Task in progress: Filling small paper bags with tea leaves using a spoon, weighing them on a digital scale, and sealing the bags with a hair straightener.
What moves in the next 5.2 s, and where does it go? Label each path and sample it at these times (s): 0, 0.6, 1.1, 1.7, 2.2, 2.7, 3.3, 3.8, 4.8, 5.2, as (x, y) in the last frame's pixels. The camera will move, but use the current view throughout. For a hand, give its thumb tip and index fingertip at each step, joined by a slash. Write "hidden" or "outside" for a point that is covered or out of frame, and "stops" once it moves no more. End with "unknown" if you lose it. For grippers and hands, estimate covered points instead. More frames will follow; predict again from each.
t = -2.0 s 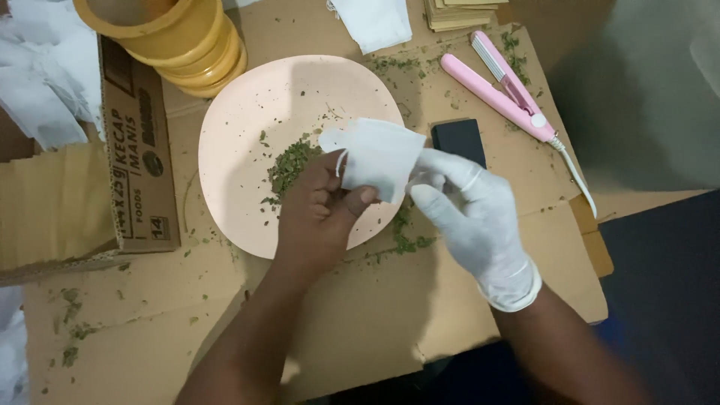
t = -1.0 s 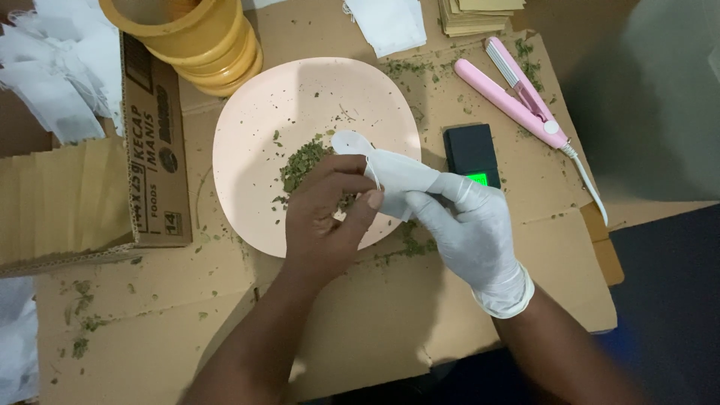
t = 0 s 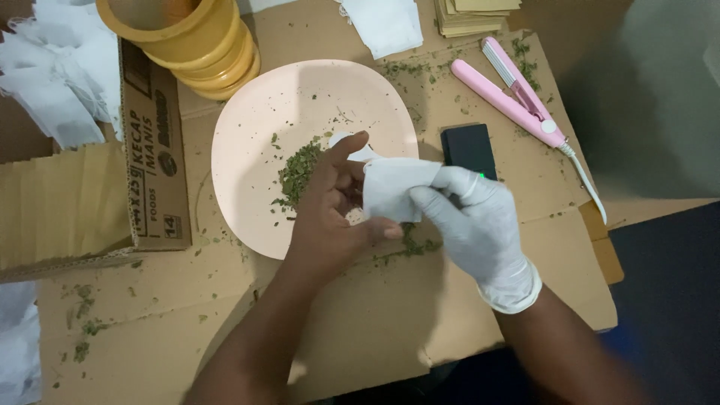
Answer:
white paper tea bag: (397, 187) (491, 120) (475, 129) (407, 180) (384, 165) (383, 166) (393, 173) (409, 178) (477, 134) (475, 134)
left hand: (406, 233)/(363, 136) (359, 183)/(336, 127) (359, 182)/(341, 131) (375, 187)/(381, 180) (353, 180)/(355, 168) (356, 180)/(356, 170) (365, 186)/(369, 175) (378, 193)/(380, 182) (370, 188)/(374, 170) (370, 188)/(374, 170)
right hand: (417, 193)/(413, 183) (511, 130)/(509, 118) (495, 137)/(492, 121) (436, 179)/(432, 168) (525, 177)/(508, 163) (514, 184)/(502, 173) (503, 174)/(491, 148) (432, 197)/(430, 166) (498, 148)/(498, 111) (495, 146)/(504, 107)

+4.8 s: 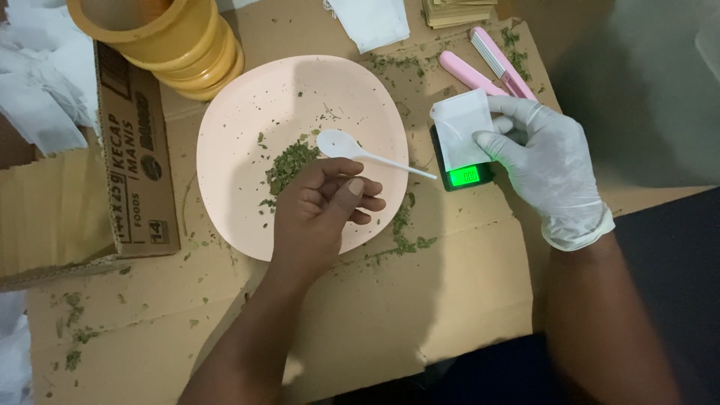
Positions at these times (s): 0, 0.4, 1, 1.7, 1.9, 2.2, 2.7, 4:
right hand: (486, 143)/(484, 106) (483, 141)/(490, 101) (504, 130)/(506, 97) (507, 130)/(511, 100) (505, 129)/(510, 97) (507, 130)/(509, 98) (506, 130)/(504, 97) (505, 133)/(501, 98)

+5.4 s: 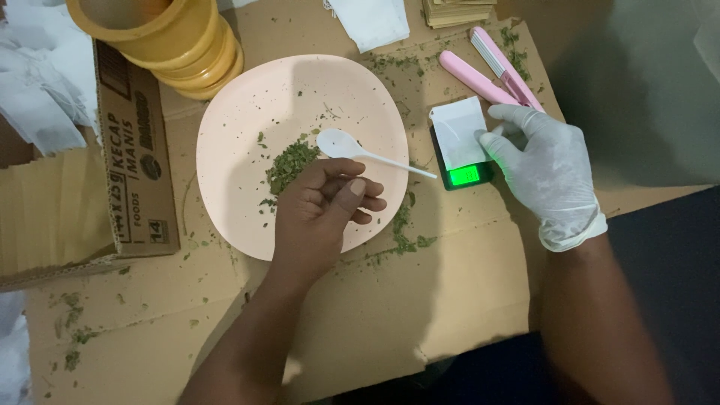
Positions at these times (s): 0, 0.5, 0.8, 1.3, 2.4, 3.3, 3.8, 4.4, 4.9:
white paper tea bag: (461, 132) (463, 129) (455, 115) (385, 163) (387, 167) (379, 161) stops
left hand: (357, 188)/(361, 169) (358, 188)/(362, 171) (362, 193)/(368, 169) (368, 197)/(360, 148) (370, 203)/(367, 163) (366, 195)/(354, 162) stops
right hand: (489, 138)/(496, 107) (496, 138)/(495, 98) (480, 134)/(483, 97) (421, 183)/(423, 148) (440, 166)/(433, 137) (494, 171)/(469, 146) (492, 168)/(467, 146) (496, 162)/(474, 134) (493, 173)/(486, 120)

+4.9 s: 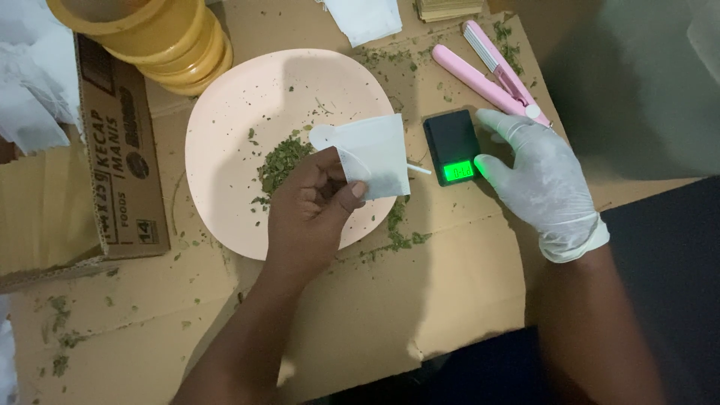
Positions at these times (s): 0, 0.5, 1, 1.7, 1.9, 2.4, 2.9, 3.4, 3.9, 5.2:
right hand: (489, 166)/(482, 112) (488, 168)/(479, 118) (497, 147)/(493, 105) (489, 155)/(483, 124) (485, 151)/(464, 135) (483, 161)/(460, 141) (481, 161)/(459, 142) (478, 159)/(461, 141) (490, 161)/(480, 112) (487, 167)/(477, 116)

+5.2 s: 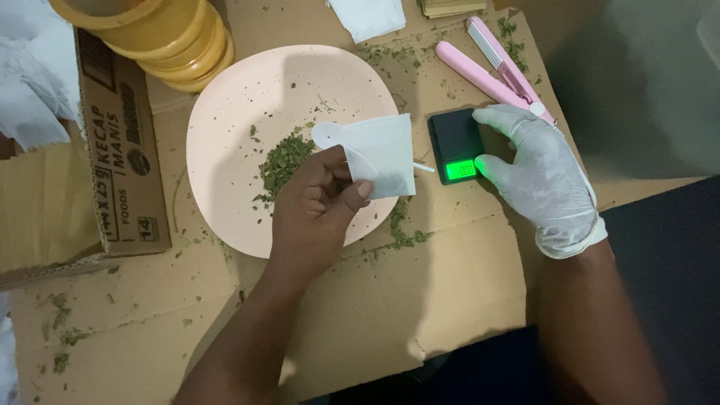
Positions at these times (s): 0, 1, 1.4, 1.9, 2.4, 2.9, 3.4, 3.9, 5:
white paper tea bag: (379, 156) (389, 162) (476, 105) (465, 122) (461, 127) stops
left hand: (364, 190)/(355, 156) (374, 203)/(370, 163) (365, 193)/(360, 154) stops
right hand: (488, 166)/(478, 115) (419, 182)/(417, 137) (496, 129)/(507, 71) (483, 133)/(490, 84) (480, 133)/(497, 88) (503, 118)/(510, 87) stops

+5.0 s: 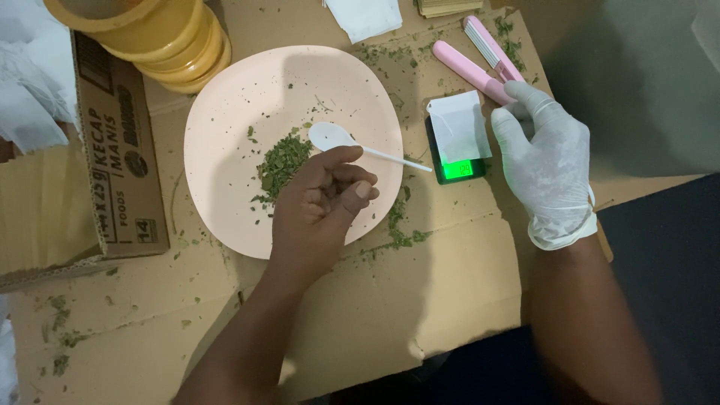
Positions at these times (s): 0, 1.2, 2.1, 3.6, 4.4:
white paper tea bag: (459, 127) (458, 126) (383, 188) (344, 161) (354, 165)
pink hair straightener: (491, 75) (491, 75) (491, 75) (508, 51) (385, 164)
left hand: (363, 193)/(359, 155) (363, 183)/(360, 151) (376, 205)/(382, 168) (332, 177)/(335, 166) (339, 186)/(340, 174)
right hand: (502, 119)/(509, 86) (486, 132)/(491, 92) (397, 182)/(407, 134) (523, 137)/(560, 33) (413, 194)/(415, 134)

